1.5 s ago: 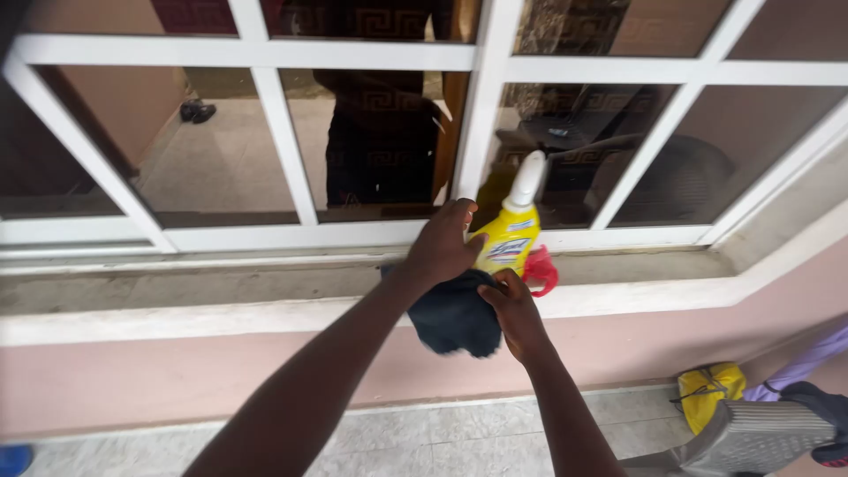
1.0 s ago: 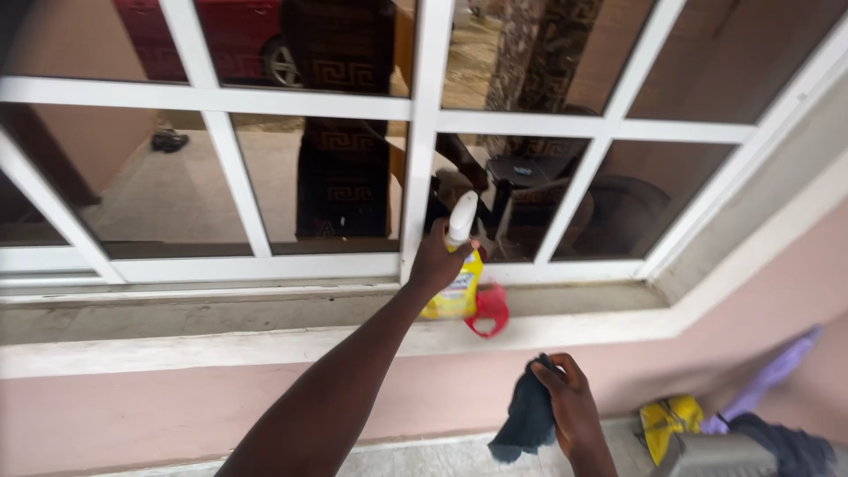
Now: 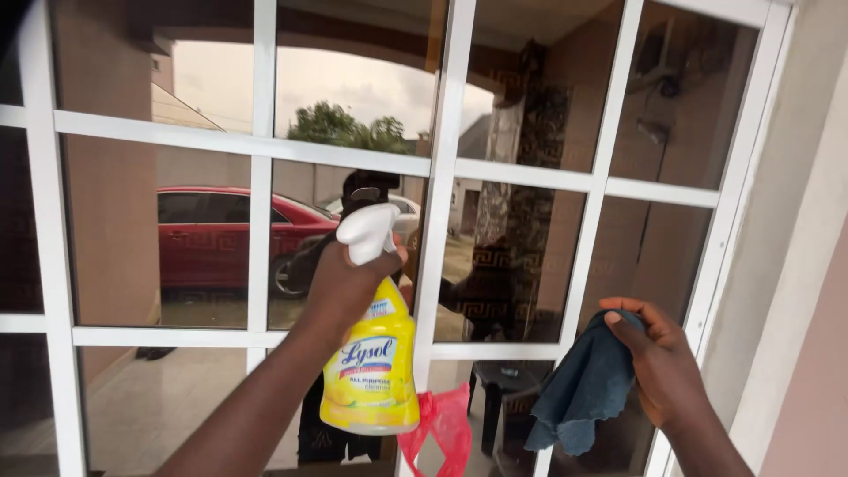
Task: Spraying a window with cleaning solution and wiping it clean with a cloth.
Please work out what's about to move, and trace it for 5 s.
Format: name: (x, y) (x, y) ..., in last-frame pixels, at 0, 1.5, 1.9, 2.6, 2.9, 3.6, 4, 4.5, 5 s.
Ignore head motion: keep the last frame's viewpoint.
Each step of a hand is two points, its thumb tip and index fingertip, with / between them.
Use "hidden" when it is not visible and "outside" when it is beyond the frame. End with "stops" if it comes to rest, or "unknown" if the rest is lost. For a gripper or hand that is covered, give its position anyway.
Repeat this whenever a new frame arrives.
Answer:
yellow Lysol spray bottle: (370, 338) (444, 217) (489, 231) (525, 313) (508, 390) (462, 453) outside outside outside
dark blue cloth: (587, 379) (688, 176) (741, 212) outside outside (780, 351) (725, 357) (720, 412) outside
red plastic scrap: (440, 429) (516, 312) (581, 333) (610, 428) outside outside outside hidden hidden
left hand: (402, 254)/(397, 244) (504, 130)/(473, 123) (556, 142)/(523, 139) (599, 222)/(566, 210) (567, 305)/(542, 287) (496, 364)/(474, 359) (459, 393)/(431, 379) outside outside
right hand: (612, 312)/(602, 302) (673, 167)/(703, 107) (729, 195)/(753, 140) outside (844, 277)/outside (769, 322)/(776, 270) (729, 332)/(735, 282) (726, 391)/(728, 344) (794, 476)/(795, 423)

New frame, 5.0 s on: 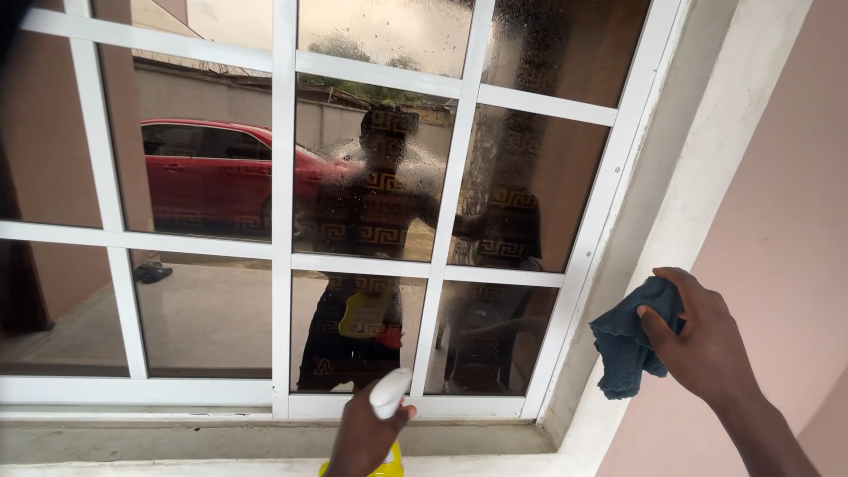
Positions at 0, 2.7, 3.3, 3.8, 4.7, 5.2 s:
yellow Lysol spray bottle: (379, 448) (191, 267) (162, 306) (134, 346) (119, 359) (109, 341)
dark blue cloth: (632, 337) (457, 324) (346, 323) (348, 363) (328, 386) (371, 392)
red plastic scrap: hidden hidden (227, 374) (218, 402) (204, 411) (196, 396)
left hand: (413, 409)/(399, 384) (274, 285)/(265, 277) (228, 271)/(206, 263) (212, 308)/(196, 296) (182, 413)/(170, 407) (185, 419)/(175, 413)
right hand: (641, 310)/(658, 275) (455, 295)/(457, 297) (361, 279)/(363, 278) (348, 319)/(349, 318) (335, 344)/(341, 342) (375, 352)/(378, 347)

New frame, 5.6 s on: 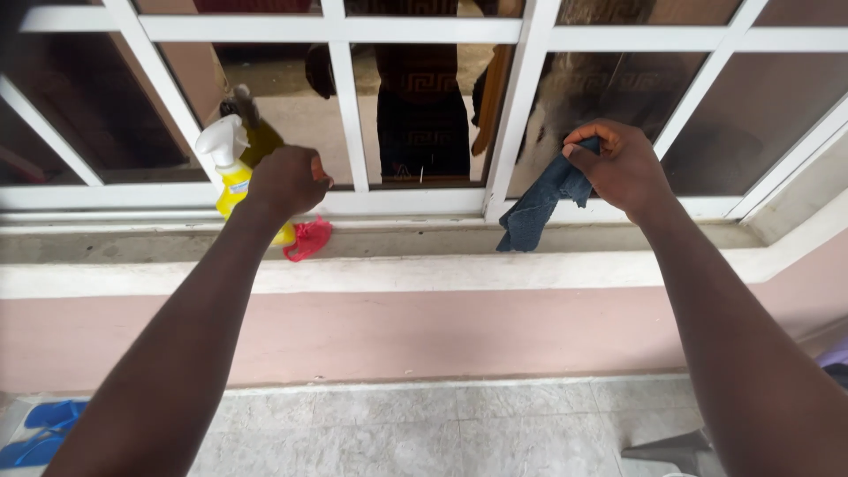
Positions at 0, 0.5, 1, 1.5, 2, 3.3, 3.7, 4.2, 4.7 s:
dark blue cloth: (546, 199) (681, 68) outside outside outside outside outside outside outside
left hand: (329, 187)/(315, 184) (440, 2)/outside outside outside outside outside outside outside outside
right hand: (564, 152)/(563, 150) (702, 11)/outside outside outside outside outside outside outside outside

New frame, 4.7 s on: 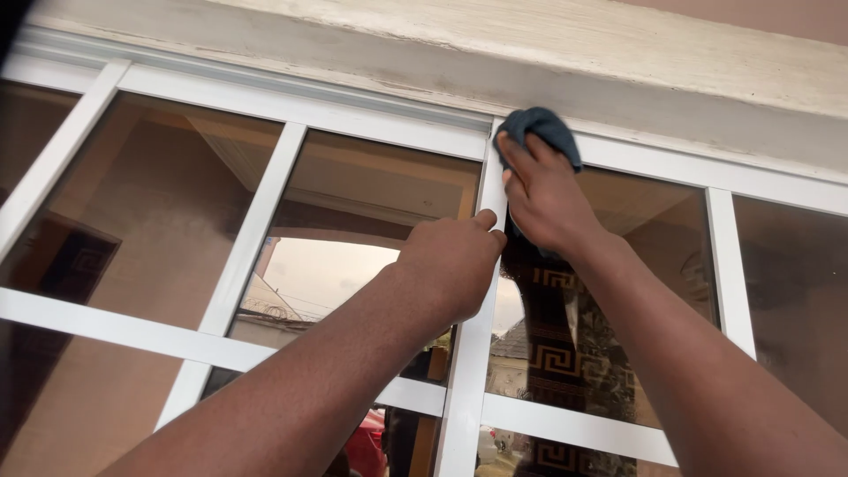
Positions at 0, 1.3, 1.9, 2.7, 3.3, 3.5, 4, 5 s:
dark blue cloth: (537, 148) (546, 167) (544, 161) (700, 211) (554, 323) (706, 252) (614, 204) (717, 378)
left hand: (458, 278)/(486, 250) (458, 297)/(481, 221) (445, 302)/(461, 260) (459, 316)/(473, 248) (454, 303)/(476, 239) (460, 314)/(486, 225) (451, 309)/(459, 257) (466, 313)/(471, 254)
right hand: (513, 179)/(513, 137) (521, 200)/(535, 156) (520, 184)/(517, 155) (656, 230)/(673, 186) (540, 358)/(538, 288) (633, 276)/(649, 228) (566, 231)/(588, 184) (667, 414)/(663, 350)

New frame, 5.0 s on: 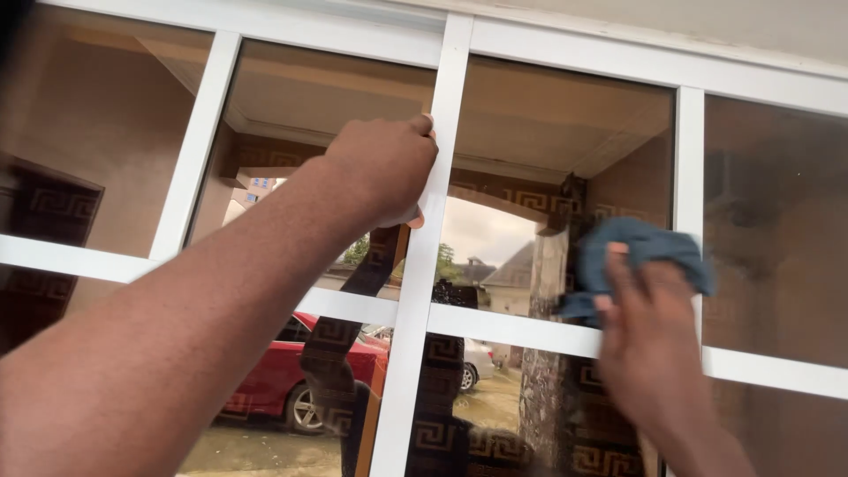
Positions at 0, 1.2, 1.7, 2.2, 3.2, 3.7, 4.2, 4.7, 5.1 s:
dark blue cloth: (636, 269) (691, 357) (607, 353) (675, 276) (639, 175) (734, 164) (664, 173) (618, 133) (521, 114)
left hand: (411, 227)/(415, 169) (409, 221)/(411, 185) (398, 196)/(407, 183) (398, 221)/(393, 185) (424, 220)/(426, 168) (413, 213)/(446, 134) (394, 189)/(432, 146) (396, 210)/(428, 133) (404, 216)/(431, 134)
right hand: (590, 304)/(593, 249) (654, 354)/(654, 323) (584, 349)/(576, 317) (670, 289)/(658, 264) (609, 227)/(581, 181) (628, 181)/(639, 122) (605, 175)/(608, 131) (563, 138)/(574, 84) (465, 90)/(474, 51)

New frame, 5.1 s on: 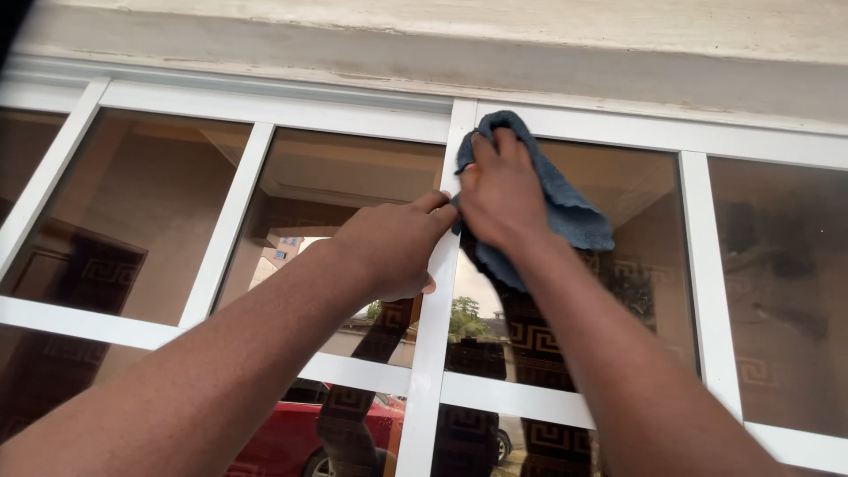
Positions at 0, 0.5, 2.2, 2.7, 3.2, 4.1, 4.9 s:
dark blue cloth: (533, 192) (546, 209) hidden hidden hidden (660, 204) (558, 174)
left hand: (423, 292)/(448, 216) (419, 294)/(450, 214) (324, 327)/(379, 254) (398, 297)/(407, 271) (472, 307)/(431, 215) (433, 255)/(436, 207) (436, 257)/(429, 209)
right hand: (478, 173)/(486, 139) (487, 199)/(491, 152) unknown

